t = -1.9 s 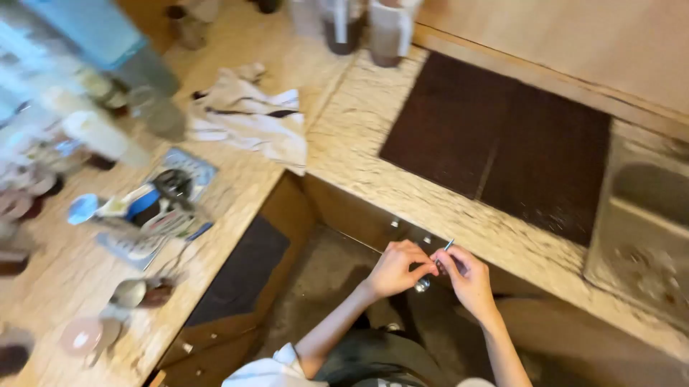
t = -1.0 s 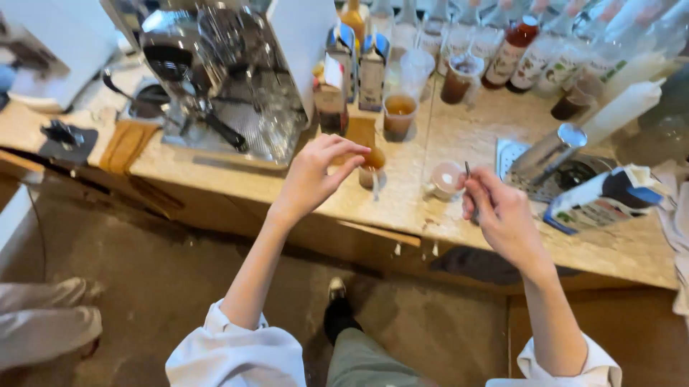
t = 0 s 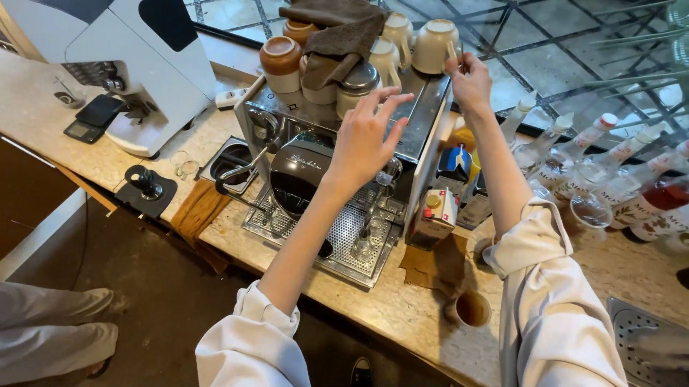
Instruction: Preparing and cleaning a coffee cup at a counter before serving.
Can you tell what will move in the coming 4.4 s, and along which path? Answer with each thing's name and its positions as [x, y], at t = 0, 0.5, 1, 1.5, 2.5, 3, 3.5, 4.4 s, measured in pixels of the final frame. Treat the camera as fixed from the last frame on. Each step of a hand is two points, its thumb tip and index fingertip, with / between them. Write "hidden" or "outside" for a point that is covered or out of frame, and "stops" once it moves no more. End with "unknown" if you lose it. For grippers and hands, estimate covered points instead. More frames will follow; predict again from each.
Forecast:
cream ceramic mug: [436, 46] [514, 136] [548, 347] outside outside [522, 366] [523, 359] [524, 356]
cream ceramic mug: [559, 350] [559, 350] [559, 350] [559, 350] [559, 350] [559, 350] [569, 357] [595, 365]
left hand: [404, 121]/[410, 98] [478, 156]/[461, 115] [549, 385]/[549, 338] outside/[515, 366] outside/[514, 359] outside/[525, 339] [519, 381]/[522, 334] [516, 379]/[524, 334]
right hand: [450, 57]/[449, 66] [555, 166]/[550, 163] outside [532, 361]/[537, 367] [556, 374]/[543, 377] [567, 381]/outside [570, 381]/outside [600, 386]/outside

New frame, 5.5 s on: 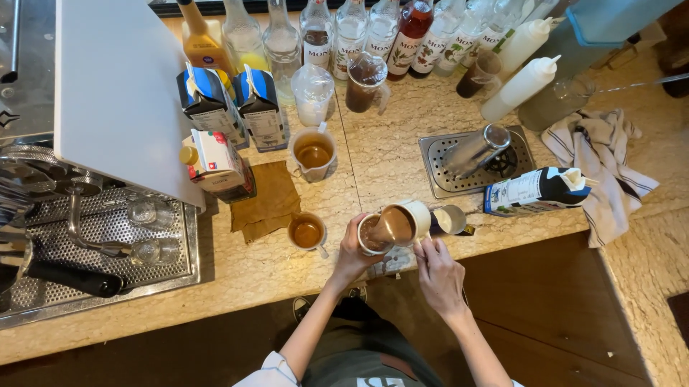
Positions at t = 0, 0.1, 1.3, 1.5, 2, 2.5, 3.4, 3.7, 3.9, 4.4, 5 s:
metal spoon: hidden hidden hidden hidden hidden hidden [407, 201] [406, 205] [409, 201] [434, 210] hidden
cream ceramic mug: [372, 235] [373, 236] [371, 244] [366, 246] [363, 251] [364, 255] [357, 256] [357, 254] [358, 254] [363, 256] hidden
cream ceramic mug: [405, 223] [404, 223] [410, 204] [403, 199] [394, 203] [397, 205] [396, 204] [396, 204] [396, 204] [396, 204] hidden
left hand: [388, 253]/[370, 214] [390, 253]/[371, 214] [383, 261]/[363, 223] [379, 265]/[359, 225] [376, 269]/[357, 230] [378, 273]/[358, 233] [372, 274]/[353, 235] [373, 271]/[351, 234] [373, 273]/[345, 232] [375, 315]/[336, 279] outside
right hand: [413, 249]/[423, 259] [413, 249]/[423, 259] [428, 222]/[425, 242] [418, 215]/[416, 233] [407, 219]/[401, 234] [406, 226]/[408, 224] [412, 190]/[411, 191] [408, 195]/[411, 194] [414, 196]/[419, 187] [520, 258]/[521, 248] outside

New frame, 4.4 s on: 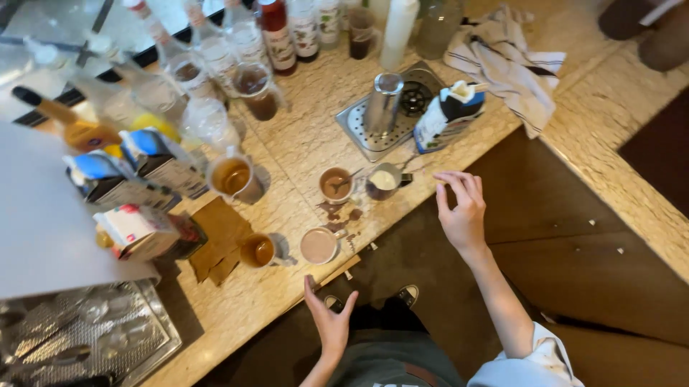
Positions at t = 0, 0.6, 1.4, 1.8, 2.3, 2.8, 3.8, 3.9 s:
left hand: [352, 292]/[306, 277] [675, 299]/[677, 268] outside outside outside outside outside outside
right hand: [439, 183]/[436, 175] outside outside outside outside outside outside outside

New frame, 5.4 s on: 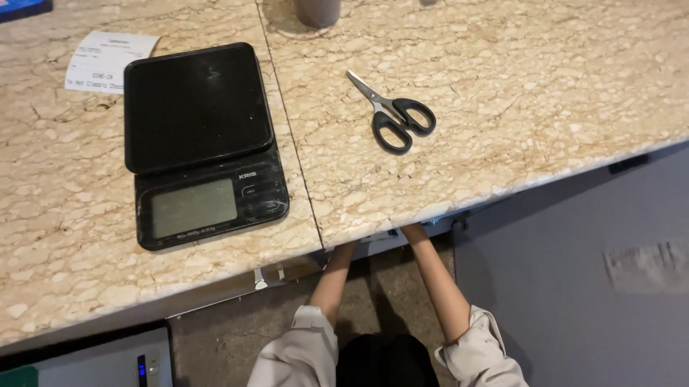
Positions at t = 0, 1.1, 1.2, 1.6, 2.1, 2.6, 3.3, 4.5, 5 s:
white paper napkin: hidden [583, 381] outside hidden hidden hidden hidden hidden hidden
left hand: [343, 195]/[328, 191] [485, 344]/[486, 309] outside unknown
right hand: [389, 187]/[400, 170] outside outside unknown

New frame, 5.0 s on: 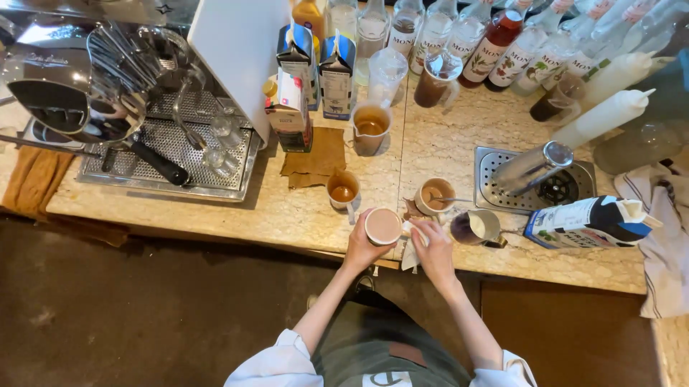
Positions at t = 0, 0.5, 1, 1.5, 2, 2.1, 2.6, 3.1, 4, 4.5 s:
cream ceramic mug: [383, 227] [383, 228] [377, 230] [371, 232] [369, 232] [369, 232] [369, 231] [369, 229] [381, 225] [380, 223]
white paper napkin: [412, 249] [400, 241] [397, 242] [396, 236] [400, 243] [400, 245] [399, 241] [398, 238] [410, 248] [404, 257]
left hand: [397, 247]/[374, 208] [396, 242]/[375, 206] [385, 248]/[371, 208] [377, 249]/[368, 208] [379, 250]/[369, 208] [379, 249]/[369, 207] stops
right hand: [413, 230]/[409, 223] [404, 244]/[401, 233] [403, 236]/[396, 231] [379, 206]/[372, 203] [387, 223]/[384, 218] [390, 227]/[386, 221] [391, 234]/[388, 230] [389, 246]/[382, 235] [404, 219]/[403, 214] [402, 229]/[404, 222]

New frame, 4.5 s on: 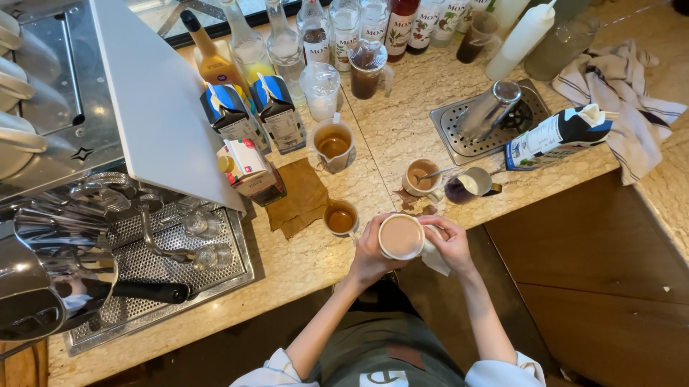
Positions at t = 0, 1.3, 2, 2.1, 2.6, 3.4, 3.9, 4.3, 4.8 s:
cream ceramic mug: [401, 236] [409, 230] [399, 211] [397, 208] [385, 200] [379, 191] stops
small measuring cup of espresso: [341, 218] [341, 218] [341, 218] [341, 218] [341, 218] [341, 218] [341, 218] [341, 224] [289, 225]
white paper napkin: [435, 254] [436, 259] [453, 252] [456, 248] [449, 242] [446, 237] [444, 240] [416, 250] [381, 265]
left hand: [410, 257]/[393, 217] [421, 250]/[400, 213] [416, 225]/[386, 194] [415, 222]/[384, 192] [406, 209]/[371, 188] [404, 199]/[358, 179] [355, 259]/[342, 252] [354, 241]/[328, 213] [303, 239]/[274, 215]
right hand: [419, 229]/[417, 222] [425, 230]/[423, 217] [441, 239]/[439, 226] [444, 231]/[444, 221] [440, 225]/[439, 216] [431, 223]/[427, 215] [429, 227]/[422, 218] [399, 241]/[394, 233] [367, 254]/[363, 245]

